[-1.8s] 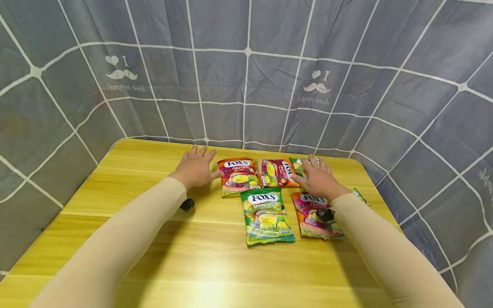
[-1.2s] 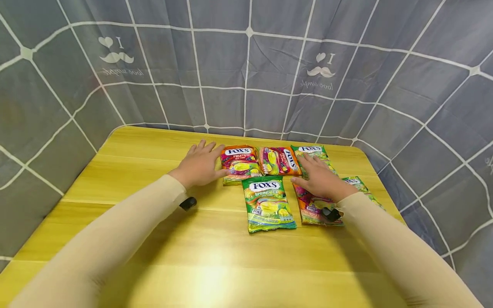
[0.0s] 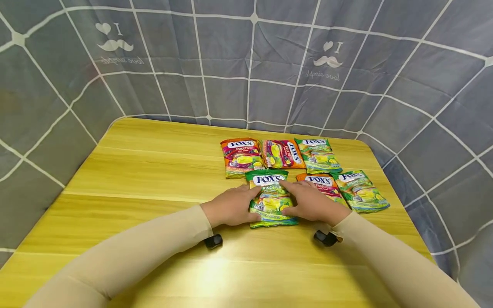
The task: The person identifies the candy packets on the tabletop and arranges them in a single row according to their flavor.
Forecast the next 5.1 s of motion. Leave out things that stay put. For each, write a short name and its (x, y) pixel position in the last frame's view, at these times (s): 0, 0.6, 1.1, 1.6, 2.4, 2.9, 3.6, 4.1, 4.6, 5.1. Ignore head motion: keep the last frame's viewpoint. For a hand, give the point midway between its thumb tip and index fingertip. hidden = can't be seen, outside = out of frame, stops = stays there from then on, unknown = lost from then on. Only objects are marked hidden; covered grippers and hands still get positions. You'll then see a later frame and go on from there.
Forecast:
green Fox's candy packet: (270, 198) (217, 176) (160, 179) (134, 166) (128, 164) (130, 163) stops
left hand: (258, 202) (208, 173) (151, 174) (122, 162) (114, 161) unknown
right hand: (277, 196) (227, 176) (172, 177) (143, 168) (136, 166) (158, 162) (258, 151) (345, 172) (361, 184) (365, 184)

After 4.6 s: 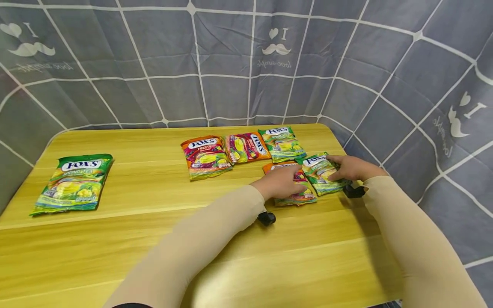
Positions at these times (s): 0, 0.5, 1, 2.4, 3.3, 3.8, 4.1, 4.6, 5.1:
green Fox's candy packet: (322, 174) (326, 176) (327, 162) (240, 152) (165, 167) (148, 178) (135, 178) (125, 176) (122, 178)
left hand: (302, 176) (316, 184) (314, 165) (234, 147) (162, 164) (143, 174) (130, 176) (119, 174) (117, 177)
right hand: (324, 168) (327, 168) (327, 151) (250, 144) (178, 161) (165, 179) (151, 180) (140, 178) (138, 180)

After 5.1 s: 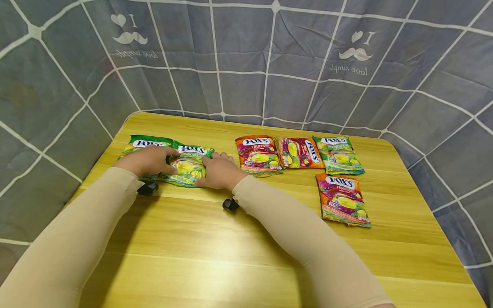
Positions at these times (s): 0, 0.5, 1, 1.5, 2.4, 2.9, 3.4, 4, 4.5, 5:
left hand: (177, 163) (176, 163) (176, 164) (176, 163) (176, 163) (177, 164) (187, 158) (254, 153) (287, 153) (312, 155)
right hand: (195, 169) (194, 169) (194, 170) (194, 169) (195, 169) (196, 168) (225, 164) (285, 150) (323, 147) (349, 148)

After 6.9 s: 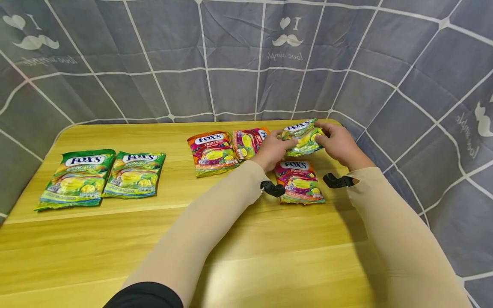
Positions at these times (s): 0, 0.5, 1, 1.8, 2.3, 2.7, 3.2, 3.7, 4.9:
green Fox's candy packet: (302, 138) (269, 137) (238, 147) (189, 160) (173, 168) (182, 168) (182, 174) stops
left hand: (288, 134) (260, 128) (233, 133) (184, 148) (168, 162) (177, 166) stops
right hand: (311, 130) (282, 128) (254, 137) (208, 150) (190, 161) (197, 166) unknown

